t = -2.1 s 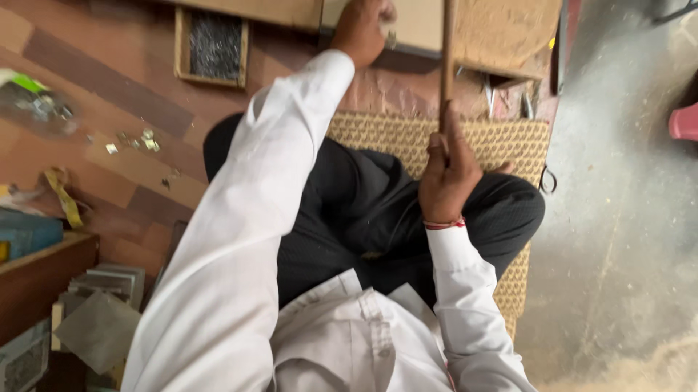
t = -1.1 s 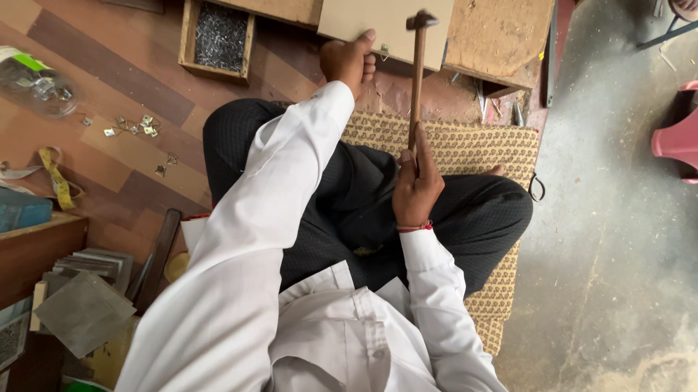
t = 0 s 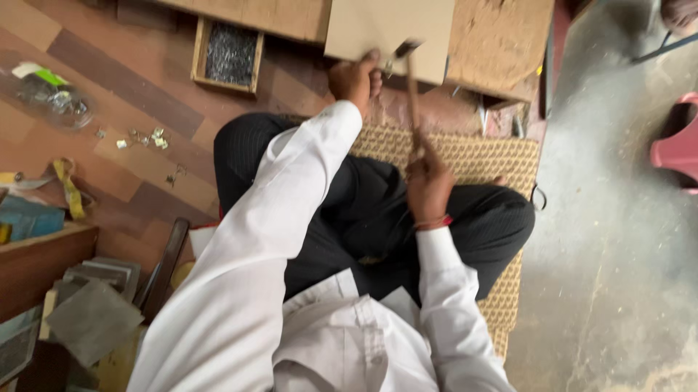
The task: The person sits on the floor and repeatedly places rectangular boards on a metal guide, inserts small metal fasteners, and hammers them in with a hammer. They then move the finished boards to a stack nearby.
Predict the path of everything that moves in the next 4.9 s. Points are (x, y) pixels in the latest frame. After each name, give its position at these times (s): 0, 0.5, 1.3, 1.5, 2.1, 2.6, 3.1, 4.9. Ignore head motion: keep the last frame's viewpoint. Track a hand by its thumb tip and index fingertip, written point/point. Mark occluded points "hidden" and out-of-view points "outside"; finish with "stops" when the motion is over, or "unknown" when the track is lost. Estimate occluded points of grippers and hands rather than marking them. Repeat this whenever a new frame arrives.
wooden-handled hammer: (413, 107) (464, 123) (460, 105) (425, 105) (436, 87) (411, 93) (409, 103) (457, 115)
beige rectangular board: (390, 27) (387, 14) (392, 35) (392, 37) (401, 37) (396, 24) (397, 20) hidden
left hand: (375, 52)/(376, 65) (372, 25)/(367, 21) (368, 54)/(325, 25) (369, 46)/(329, 13) (366, 46)/(336, 25) (366, 45)/(331, 19) (369, 44)/(330, 19) unknown
right hand: (423, 158)/(427, 130) (457, 142)/(465, 125) (440, 148)/(457, 126) (421, 153)/(433, 129) (423, 156)/(427, 135) (413, 154)/(419, 130) (417, 150)/(422, 126) (510, 98)/(504, 87)

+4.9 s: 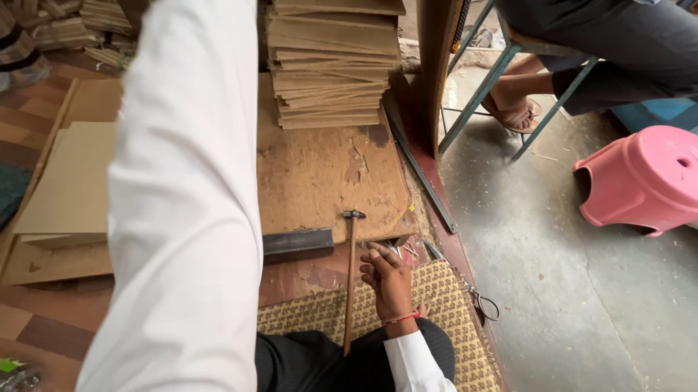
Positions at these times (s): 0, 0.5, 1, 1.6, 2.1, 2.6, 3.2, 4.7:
beige rectangular board: (74, 180) (74, 180) (74, 180) (57, 244) (53, 205) (65, 210) (204, 201) (266, 234)
right hand: (374, 252)/(369, 244) (371, 259)/(366, 251) (372, 258)/(368, 250) (367, 262)/(365, 255) (366, 259)/(365, 252) (364, 255)/(362, 250) (367, 260)/(366, 255) (328, 246)/(330, 231)

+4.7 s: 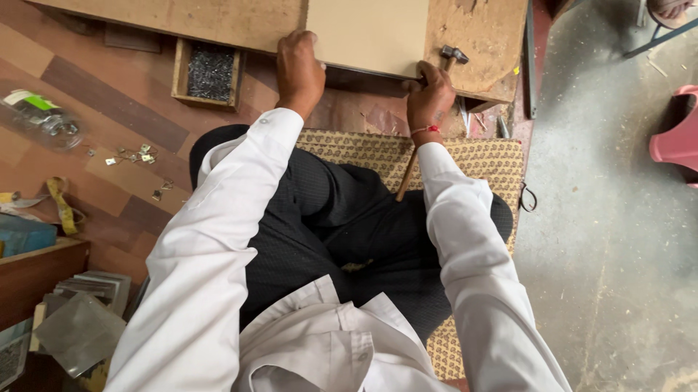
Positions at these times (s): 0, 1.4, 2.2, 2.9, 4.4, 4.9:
beige rectangular board: (366, 30) (352, 30) stops
small metal hanger with triangular ring: hidden (139, 158) hidden hidden (362, 68) (363, 68)
left hand: (317, 62)/(315, 39) (136, 163)/(128, 153) (192, 115)/(194, 109) (264, 83)/(266, 69) (210, 60)/(212, 57) (335, 44)/(339, 45)
right hand: (410, 79)/(421, 61) (346, 163)/(344, 152) (337, 150)/(340, 138) (373, 161)/(372, 161) (368, 67)/(373, 70) (368, 66)/(373, 69)

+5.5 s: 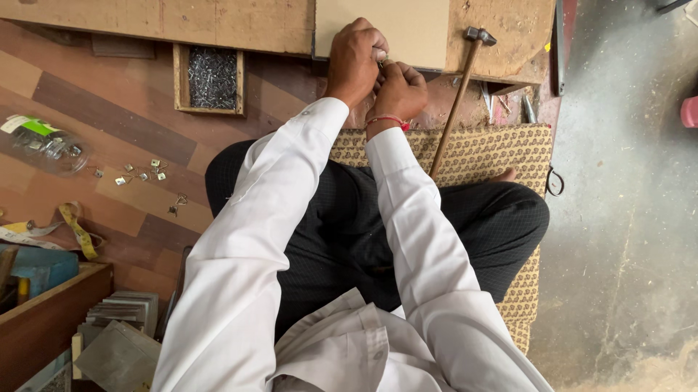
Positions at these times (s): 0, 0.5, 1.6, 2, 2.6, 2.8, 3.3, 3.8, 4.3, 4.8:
wooden-handled hammer: (458, 98) (458, 98) (458, 98) (458, 98) (458, 98) (458, 98) (458, 98) (450, 107) (416, 116) (426, 91)
left hand: (376, 49)/(380, 52) (380, 52)/(381, 54) (377, 52)/(379, 55) (376, 35)/(376, 32) (380, 53)/(381, 55) (381, 54)/(381, 58) (379, 52)/(380, 59) (373, 51)/(378, 61) (376, 48)/(380, 57) (382, 54)/(382, 56)
right hand: (392, 56)/(397, 60) (391, 58)/(396, 61) (391, 59)/(395, 60) (394, 60)/(396, 61) (394, 59)/(397, 59) (394, 59)/(397, 58) (394, 69)/(392, 64) (434, 131)/(441, 119) (410, 172)/(423, 144) (394, 53)/(390, 64)

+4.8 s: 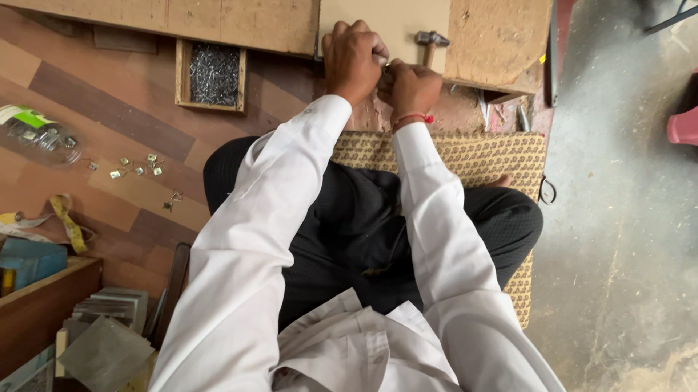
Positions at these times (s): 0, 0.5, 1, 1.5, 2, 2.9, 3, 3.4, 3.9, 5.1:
wooden-handled hammer: (425, 93) (425, 93) (425, 93) (425, 93) (425, 93) (415, 104) (405, 109) (411, 109) (436, 110) (437, 137)
left hand: (382, 57)/(382, 60) (380, 26)/(381, 25) (382, 44)/(382, 42) (380, 57)/(382, 61) (379, 55)/(380, 61) (377, 55)/(379, 61) (376, 53)/(379, 57) (377, 58)/(376, 63) (371, 56)/(377, 48) (218, 52)/(222, 54)
right hand: (394, 57)/(389, 67) (394, 58)/(389, 69) (393, 57)/(389, 66) (394, 60)/(389, 69) (392, 61)/(386, 66) (415, 159)/(426, 133) (407, 161)/(416, 130) (409, 162)/(420, 135) (424, 155)/(437, 131) (431, 148)/(430, 132)

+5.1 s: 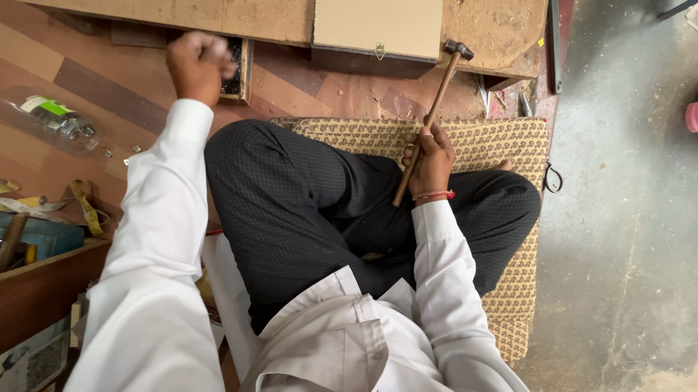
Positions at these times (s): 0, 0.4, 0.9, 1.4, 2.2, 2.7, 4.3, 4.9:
wooden-handled hammer: (432, 118) (402, 86) (398, 92) (442, 110) (438, 120) (436, 121) (433, 80) (424, 90)
left hand: (220, 41)/(224, 42) (343, 60)/(349, 65) (351, 67)/(355, 63) (347, 43)/(355, 42) (370, 39)/(374, 41) (373, 46)/(376, 46) (359, 36)/(366, 23) (362, 47)/(371, 48)
right hand: (427, 130)/(427, 115) (402, 139)/(414, 113) (401, 142)/(407, 113) (431, 134)/(444, 113) (433, 134)/(443, 117) (428, 139)/(420, 132) (425, 143)/(441, 118) (416, 153)/(430, 127)

